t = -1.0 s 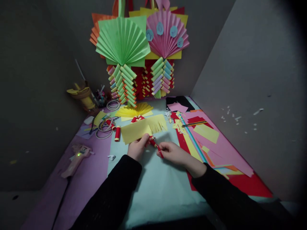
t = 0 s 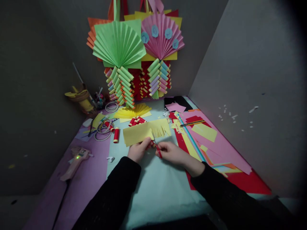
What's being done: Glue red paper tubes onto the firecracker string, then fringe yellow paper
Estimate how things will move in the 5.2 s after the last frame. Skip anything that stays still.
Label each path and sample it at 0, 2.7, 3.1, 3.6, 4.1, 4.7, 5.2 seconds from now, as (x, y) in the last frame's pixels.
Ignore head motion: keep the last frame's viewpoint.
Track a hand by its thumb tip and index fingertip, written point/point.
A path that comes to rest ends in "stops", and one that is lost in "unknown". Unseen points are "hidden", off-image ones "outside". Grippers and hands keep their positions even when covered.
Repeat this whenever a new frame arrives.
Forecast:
fringed yellow paper strip: (146, 132) (137, 127) (138, 128) (140, 129) (143, 129) stops
left hand: (150, 138)/(151, 143) (141, 132)/(140, 139) (141, 132)/(140, 141) (144, 133)/(142, 141) (147, 135)/(145, 141) (147, 135)/(146, 138) (150, 137)/(146, 142)
right hand: (153, 154)/(160, 155) (150, 159)/(154, 160) (153, 159)/(156, 160) (152, 157)/(157, 157) stops

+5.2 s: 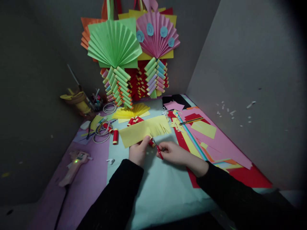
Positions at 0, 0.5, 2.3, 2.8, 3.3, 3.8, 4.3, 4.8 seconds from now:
fringed yellow paper strip: (144, 130) (146, 131) (150, 132) (148, 131) (159, 142) (172, 155) (173, 164) (167, 168)
small red-handled scissors: (157, 148) (158, 147) (161, 144) (160, 149) (181, 129) (171, 130) stops
right hand: (155, 155)/(160, 157) (156, 155)/(160, 156) (157, 151)/(163, 152) (158, 157)/(162, 157) (182, 131)/(180, 134) (166, 141)/(172, 143) (167, 136)/(172, 142) (165, 136)/(171, 143)

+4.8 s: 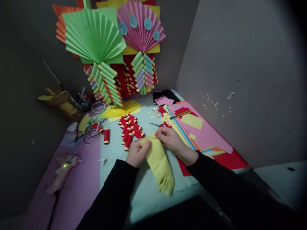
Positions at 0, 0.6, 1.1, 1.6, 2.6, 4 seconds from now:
fringed yellow paper strip: (158, 162) (153, 153) (146, 145) (129, 134) (132, 124) (127, 123)
small red-handled scissors: (160, 125) (160, 125) (160, 125) (160, 125) (163, 126) (150, 146)
left hand: (151, 142)/(151, 149) (140, 136)/(143, 143) (130, 132)/(135, 137) (111, 130)/(116, 128) (132, 131)/(132, 135) (127, 130)/(125, 128)
right hand: (155, 132)/(161, 138) (151, 140)/(156, 143) (157, 141)/(157, 142) (159, 140)/(161, 141) (167, 124)/(166, 125) (153, 156)/(152, 152)

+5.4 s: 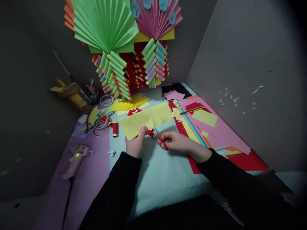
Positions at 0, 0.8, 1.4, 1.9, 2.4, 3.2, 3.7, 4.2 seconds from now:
fringed yellow paper strip: (146, 120) (145, 120) (146, 121) (148, 121) (150, 123) (154, 123) (155, 125) (144, 120)
left hand: (145, 127)/(145, 133) (145, 126)/(145, 134) (145, 127)/(145, 133) (147, 127)/(146, 135) (148, 128)/(147, 133) (151, 129)/(150, 134) (152, 130)/(151, 133) (144, 127)/(144, 131)

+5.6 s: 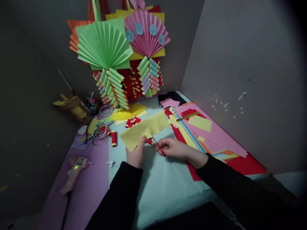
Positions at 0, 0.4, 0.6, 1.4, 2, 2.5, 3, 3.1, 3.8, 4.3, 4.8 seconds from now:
fringed yellow paper strip: (144, 130) (146, 130) (146, 131) (149, 131) (152, 132) (153, 132) (145, 130) (143, 129) (144, 129) (145, 130) (148, 130)
left hand: (144, 136)/(143, 141) (146, 136)/(145, 141) (146, 136)/(146, 142) (148, 137)/(149, 140) (150, 138)/(150, 141) (150, 138)/(150, 141) unknown

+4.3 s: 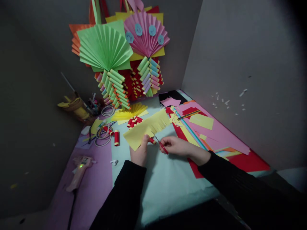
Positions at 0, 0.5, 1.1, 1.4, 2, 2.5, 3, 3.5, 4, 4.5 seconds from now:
fringed yellow paper strip: (147, 129) (149, 129) (151, 131) (154, 131) (154, 131) (143, 127) (146, 128) (147, 128) stops

